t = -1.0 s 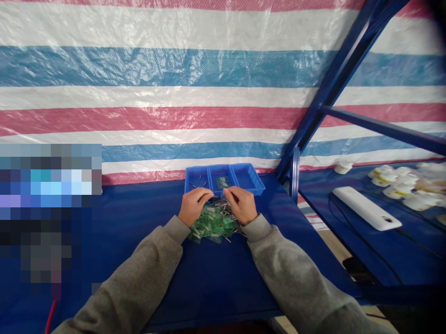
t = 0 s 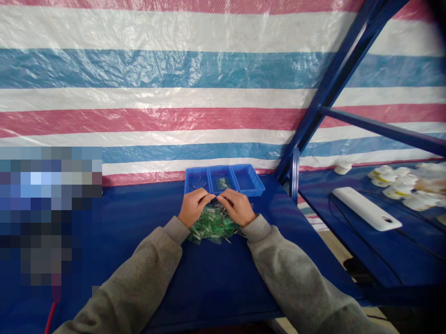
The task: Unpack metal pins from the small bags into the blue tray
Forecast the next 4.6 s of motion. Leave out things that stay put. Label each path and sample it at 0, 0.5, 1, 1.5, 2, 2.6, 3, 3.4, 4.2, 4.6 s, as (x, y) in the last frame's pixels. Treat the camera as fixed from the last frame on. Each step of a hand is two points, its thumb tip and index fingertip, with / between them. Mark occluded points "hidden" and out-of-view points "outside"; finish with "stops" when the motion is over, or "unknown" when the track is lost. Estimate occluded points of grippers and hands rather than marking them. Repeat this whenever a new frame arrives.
thin metal pin: (216, 196) (216, 196) (218, 191) (219, 191) (218, 191) (217, 192) (201, 179) hidden hidden hidden
small clear green plastic bag: hidden hidden hidden hidden hidden hidden hidden hidden (194, 229) (214, 197)
left hand: (214, 196)/(209, 204) (214, 197)/(212, 202) (212, 195)/(213, 195) (212, 195)/(215, 194) (210, 193)/(213, 192) (213, 195)/(213, 194) (196, 184)/(196, 184) (198, 181)/(201, 179) (196, 191)/(199, 191) (205, 182)/(210, 183)
right hand: (219, 198)/(219, 202) (219, 198)/(221, 205) (225, 192)/(224, 200) (226, 192)/(225, 200) (226, 193)/(223, 197) (222, 196)/(219, 196) (226, 193)/(221, 193) (220, 207)/(222, 208) (197, 243)/(195, 235) (220, 196)/(216, 198)

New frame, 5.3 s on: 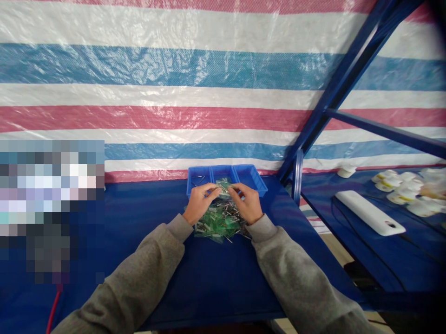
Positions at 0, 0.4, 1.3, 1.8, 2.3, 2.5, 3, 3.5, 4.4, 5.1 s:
left hand: (221, 191)/(222, 193) (221, 192)/(221, 190) (221, 192)/(220, 194) (220, 190)/(216, 182) (224, 194)/(222, 196) (222, 193)/(221, 197) (224, 194)/(220, 185) (217, 189)/(218, 188) (217, 186)/(215, 181) (218, 188)/(217, 185)
right hand: (230, 190)/(228, 191) (228, 193)/(228, 194) (230, 191)/(229, 190) (233, 191)/(229, 181) (230, 192)/(228, 190) (227, 193)/(227, 192) (228, 193)/(228, 187) (229, 195)/(225, 190) (233, 193)/(227, 187) (233, 190)/(228, 184)

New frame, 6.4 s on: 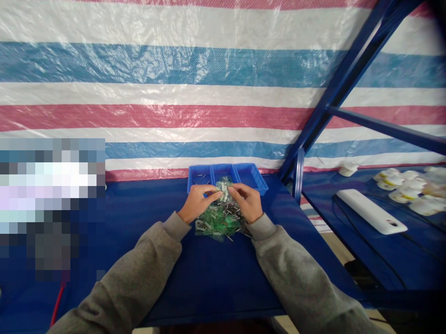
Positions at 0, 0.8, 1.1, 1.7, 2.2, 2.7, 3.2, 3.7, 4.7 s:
left hand: (222, 194)/(222, 198) (222, 193)/(223, 194) (222, 192)/(222, 188) (218, 186)/(217, 178) (222, 191)/(218, 200) (222, 191)/(221, 190) (217, 185)/(216, 184) (221, 191)/(220, 192) (221, 188)/(223, 190)

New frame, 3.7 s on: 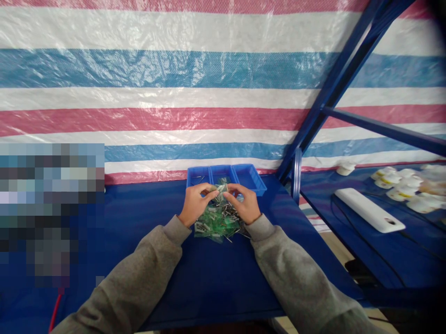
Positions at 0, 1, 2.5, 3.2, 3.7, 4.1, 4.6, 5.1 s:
small clear green plastic bag: (221, 192) (223, 188) (219, 190) (221, 192) (222, 180) stops
thin metal pin: hidden hidden hidden hidden hidden (227, 213) (229, 214) (226, 204)
left hand: (220, 193)/(218, 194) (219, 189)/(221, 191) (217, 187)/(218, 187) (212, 185)/(214, 190) (203, 184)/(205, 182) (204, 187)/(208, 186) stops
right hand: (225, 194)/(225, 190) (230, 192)/(227, 192) (229, 193)/(225, 191) (225, 195)/(227, 198) (227, 198)/(227, 199) (228, 221)/(232, 219) (233, 219)/(231, 220) (230, 208)/(229, 208)

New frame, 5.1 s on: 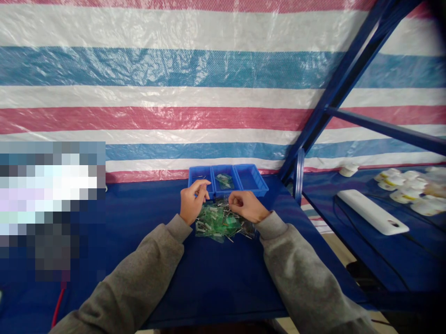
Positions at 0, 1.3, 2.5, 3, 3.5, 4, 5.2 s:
small white strip: (208, 186) (221, 192) (220, 192) (219, 190) (219, 190) (215, 188) (218, 191)
thin metal pin: (228, 204) (226, 191) (224, 193) (227, 188) (228, 189) (228, 188) (221, 196)
left hand: (207, 186)/(211, 185) (220, 194)/(221, 194) (220, 194)/(216, 201) (218, 192)/(221, 193) (219, 194)/(221, 191) (216, 189)/(218, 190) (219, 191)/(216, 190)
right hand: (232, 207)/(231, 208) (230, 190)/(227, 195) (226, 195)/(226, 199) (229, 190)/(228, 199) (233, 188)/(230, 197) (233, 188)/(230, 197) (222, 198)/(222, 199)

